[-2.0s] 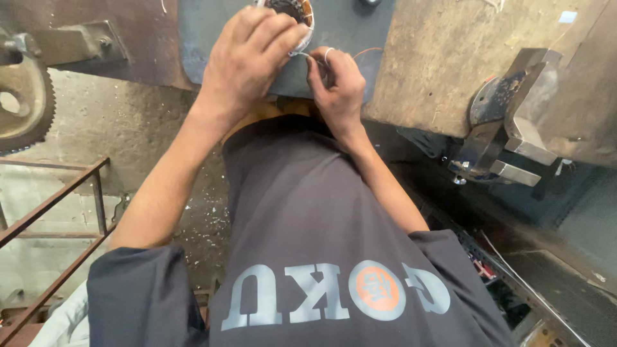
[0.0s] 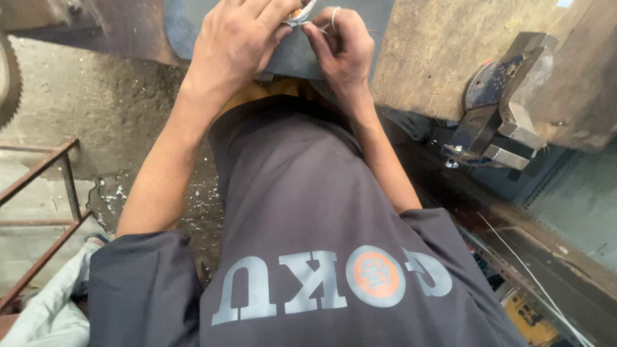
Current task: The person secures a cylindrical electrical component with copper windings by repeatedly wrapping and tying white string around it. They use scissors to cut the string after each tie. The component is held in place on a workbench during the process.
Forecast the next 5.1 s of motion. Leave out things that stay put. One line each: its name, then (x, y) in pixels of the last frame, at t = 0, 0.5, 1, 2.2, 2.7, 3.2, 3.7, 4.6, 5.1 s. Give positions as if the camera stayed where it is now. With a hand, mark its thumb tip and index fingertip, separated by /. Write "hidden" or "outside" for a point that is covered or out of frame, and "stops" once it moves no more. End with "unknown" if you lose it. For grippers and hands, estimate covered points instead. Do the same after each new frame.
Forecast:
black-handled scissors: hidden hidden hidden hidden outside outside (407, 19) (303, 30) (297, 27)
long white string: hidden (331, 4) (323, 29) (339, 27) (348, 21) (337, 27) (319, 37) (275, 40) (272, 33)

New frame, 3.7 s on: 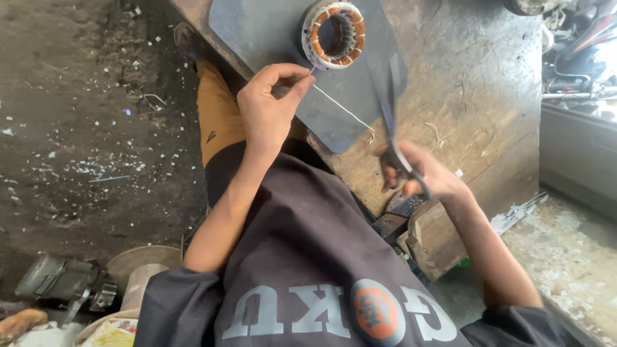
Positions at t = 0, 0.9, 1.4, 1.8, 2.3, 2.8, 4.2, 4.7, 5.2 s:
black-handled scissors: (391, 135) (324, 92) (326, 89) (325, 87) (408, 104) (482, 90) stops
long white string: (342, 108) (315, 92) (315, 89) (322, 92) (332, 95) (321, 76) (307, 55) stops
left hand: (310, 78)/(303, 70) (309, 81)/(303, 76) (308, 86)/(303, 77) (306, 89)/(300, 78) (287, 60)/(285, 55) outside (296, 46)/(317, 45) (307, 56)/(336, 29) (315, 62)/(332, 44)
right hand: (407, 191)/(380, 155) (337, 157)/(331, 100) (329, 158)/(331, 95) (325, 154)/(335, 92) (413, 145)/(423, 95) (379, 90)/(385, 74) (309, 66)/(327, 59) (304, 75)/(326, 55) (309, 80)/(323, 58)

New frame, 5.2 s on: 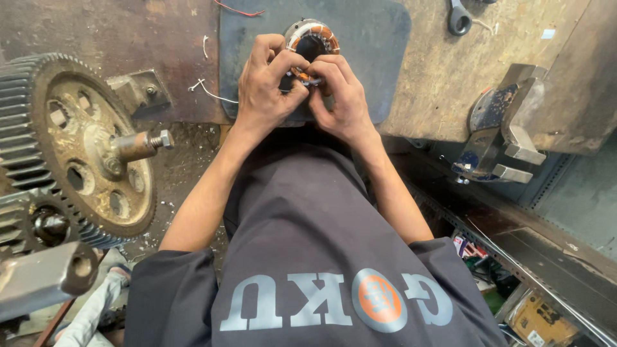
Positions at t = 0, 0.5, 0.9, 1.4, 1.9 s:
left hand: (306, 75)/(307, 55) (293, 85)/(299, 69) (300, 2)/outside (327, 3)/outside (320, 33)/(326, 10)
right hand: (313, 86)/(310, 66) (306, 86)/(312, 65) (399, 21)/outside (348, 5)/outside (317, 52)/(337, 18)

